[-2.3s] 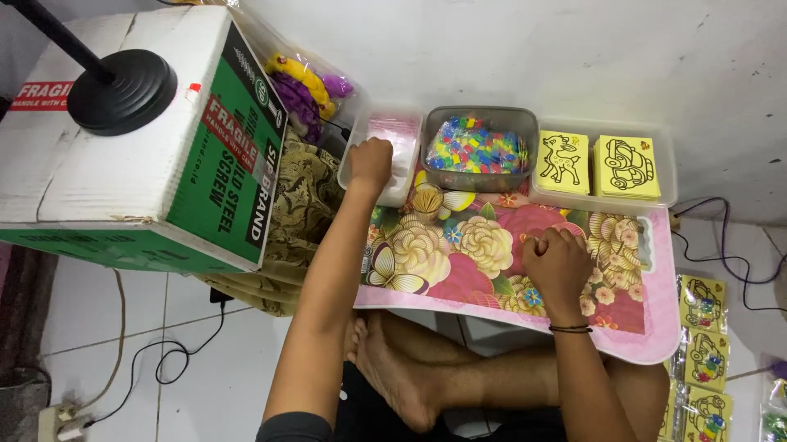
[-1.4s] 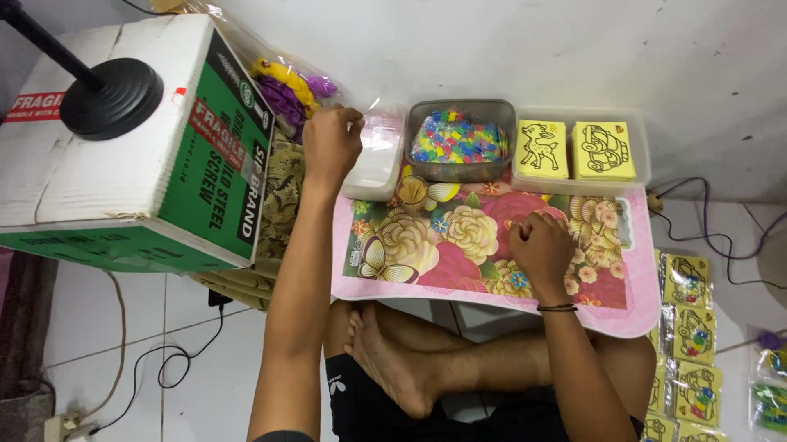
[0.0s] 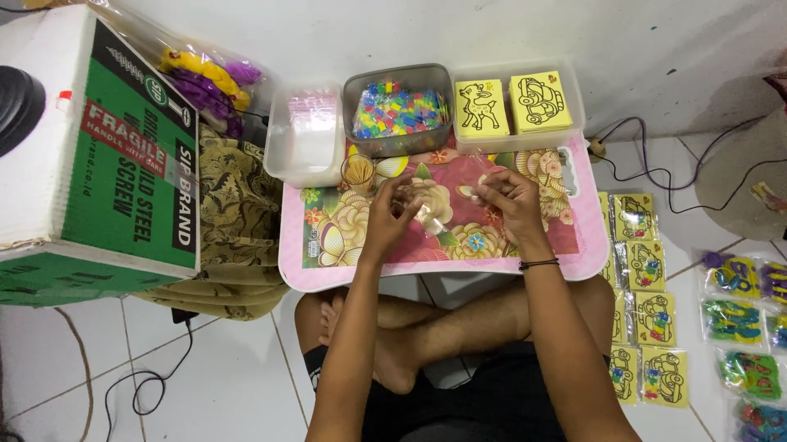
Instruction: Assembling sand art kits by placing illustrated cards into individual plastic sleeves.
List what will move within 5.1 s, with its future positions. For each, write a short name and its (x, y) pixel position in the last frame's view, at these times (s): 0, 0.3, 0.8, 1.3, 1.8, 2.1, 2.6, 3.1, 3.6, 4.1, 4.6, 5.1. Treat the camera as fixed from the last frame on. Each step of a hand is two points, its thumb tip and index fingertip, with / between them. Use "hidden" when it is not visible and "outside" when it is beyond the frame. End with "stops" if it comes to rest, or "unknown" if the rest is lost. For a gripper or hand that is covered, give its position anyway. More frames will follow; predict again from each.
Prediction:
clear plastic sleeve: (448, 200) (464, 171) (476, 177) (474, 180) (449, 192) (439, 196) (436, 198) (447, 193) stops
left hand: (423, 199)/(411, 175) (423, 196)/(412, 171) (427, 222)/(424, 190) (414, 217)/(420, 227) (420, 204)/(414, 181) (405, 202)/(406, 200) (417, 210)/(395, 175) (420, 207)/(418, 191) (413, 202)/(420, 196) (418, 205)/(421, 205) stops
right hand: (480, 187)/(485, 181) (487, 183)/(487, 177) (502, 172)/(499, 165) (497, 174)/(494, 165) (490, 188)/(492, 179) (485, 185)/(484, 185) (480, 190)/(477, 189) (462, 189)/(490, 156) (463, 186)/(477, 173) (464, 189)/(474, 171) (463, 185)/(473, 170) (471, 184)/(472, 186)

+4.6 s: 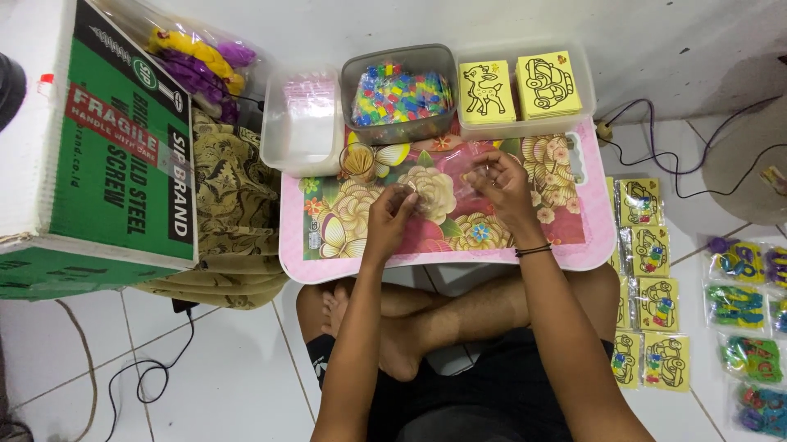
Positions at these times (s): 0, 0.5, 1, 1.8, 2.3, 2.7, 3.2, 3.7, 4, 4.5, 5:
yellow deer picture card: (487, 91) (487, 91) (487, 91) (487, 91) (487, 91) (487, 87) (529, 79) (504, 152) (510, 152) (499, 170) (498, 173)
right hand: (465, 174)/(474, 158) (473, 173)/(474, 175) (482, 163)/(473, 170) (498, 158)/(492, 153) (493, 115)/(488, 90) (492, 115)/(488, 96) (567, 66)/(555, 77) (534, 155)/(533, 153) (539, 161)/(539, 158) (533, 164)/(529, 158) (533, 166)/(528, 161)

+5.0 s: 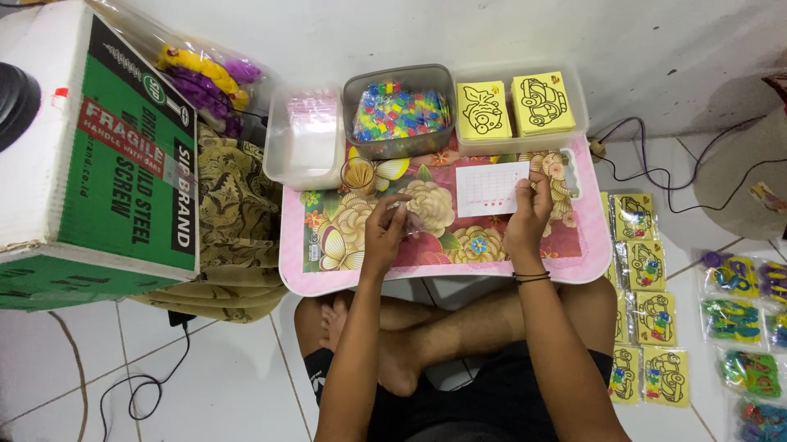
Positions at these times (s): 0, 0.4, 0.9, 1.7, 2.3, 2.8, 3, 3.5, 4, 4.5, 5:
yellow deer picture card: (493, 189) (494, 187) (486, 198) (486, 199) (490, 193) (474, 197) (473, 194) (477, 191) (473, 185) (454, 198) (444, 200)
left hand: (402, 207)/(408, 199) (401, 208)/(409, 201) (404, 206)/(412, 199) (405, 207)/(411, 196) (404, 202)/(411, 190) (375, 199)/(390, 176) (396, 200)/(391, 175) (408, 205)/(391, 176) (406, 204)/(402, 182) (412, 211)/(410, 196) (418, 213)/(408, 191)
right hand: (528, 182)/(522, 177) (526, 182)/(521, 176) (516, 185)/(511, 187) (499, 200)/(515, 186) (507, 200)/(505, 194) (488, 202)/(491, 197) (485, 200)/(489, 195) (497, 192)/(486, 183) (497, 184)/(509, 172) (487, 190)/(486, 180) (474, 198)/(479, 182)

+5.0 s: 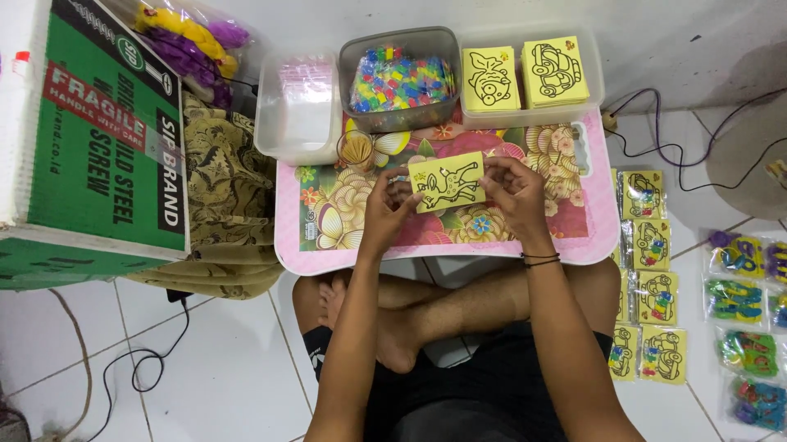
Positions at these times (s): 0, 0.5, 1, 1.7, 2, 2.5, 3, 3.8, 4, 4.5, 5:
clear plastic sleeve: (443, 183) (444, 187) (441, 189) (448, 201) (449, 202) (451, 191) (445, 183) stops
yellow deer picture card: (448, 182) (439, 188) (431, 189) (436, 201) (438, 202) (436, 192) (430, 186) (432, 184) stops
right hand: (479, 180)/(484, 163) (476, 185)/(478, 167) (474, 185)/(471, 170) (468, 196)/(473, 177) (473, 195)/(474, 182) (496, 168)/(493, 155) (496, 170)/(515, 149) (521, 138)/(527, 126) (463, 94)/(453, 89) (392, 101)/(381, 88) (393, 95)/(391, 87)

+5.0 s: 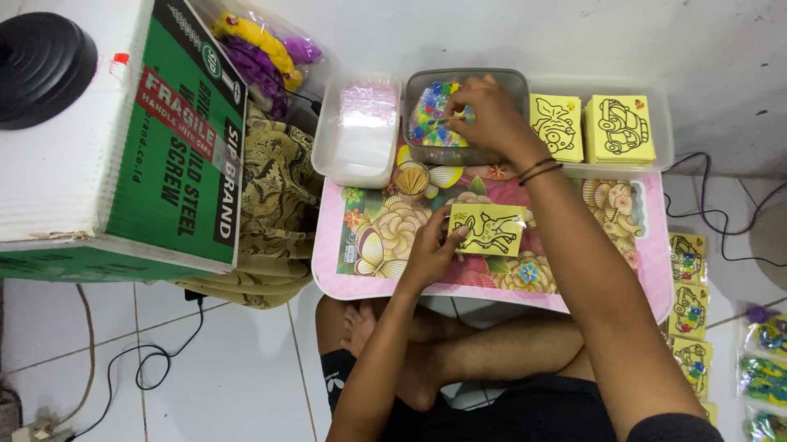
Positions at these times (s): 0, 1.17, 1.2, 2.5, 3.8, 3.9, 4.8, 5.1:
clear plastic sleeve: (492, 230) (495, 234) (495, 234) (489, 228) (500, 243) (501, 244) (498, 234) (496, 228)
strip of colored sand packets: (450, 113) (543, 228) (543, 229) (488, 220) (479, 229) (478, 228) (470, 219) (469, 217)
right hand: (453, 127)/(451, 120) (552, 241)/(558, 223) (550, 241)/(557, 220) (513, 224)/(535, 208) (498, 243)/(502, 233) (497, 239)/(507, 227) (522, 220)/(524, 211) (579, 208)/(586, 169)

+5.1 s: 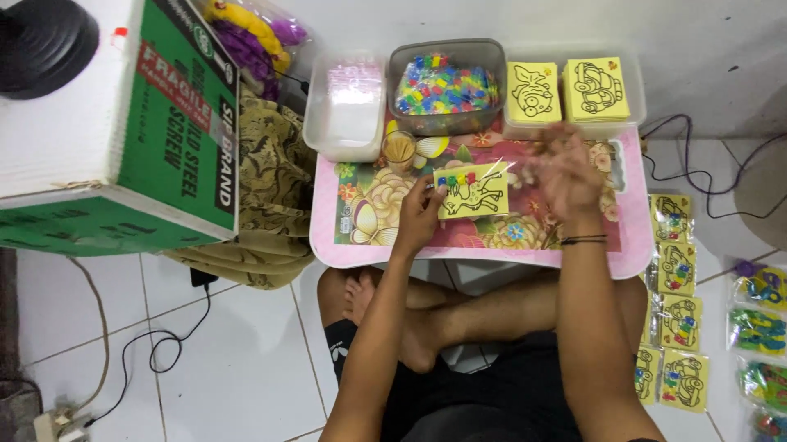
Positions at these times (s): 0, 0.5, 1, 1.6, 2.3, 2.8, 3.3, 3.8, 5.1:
clear plastic sleeve: (482, 188) (479, 201) (472, 203) (473, 204) (484, 196) (479, 194) stops
thin wooden stick: hidden hidden hidden hidden (476, 139) (540, 192) (487, 195) (465, 200) hidden
left hand: (442, 188)/(445, 180) (446, 190)/(449, 178) (451, 194)/(453, 196) (452, 194)/(454, 190) (447, 192)/(451, 186) (439, 189)/(443, 184) stops
right hand: (555, 160)/(560, 124) (427, 163)/(412, 151) (409, 166)/(407, 164) (416, 165)/(412, 165) (488, 141)/(492, 131) (559, 197)/(558, 190) (500, 204)/(499, 191) (484, 209)/(483, 197) (491, 200)/(482, 201)

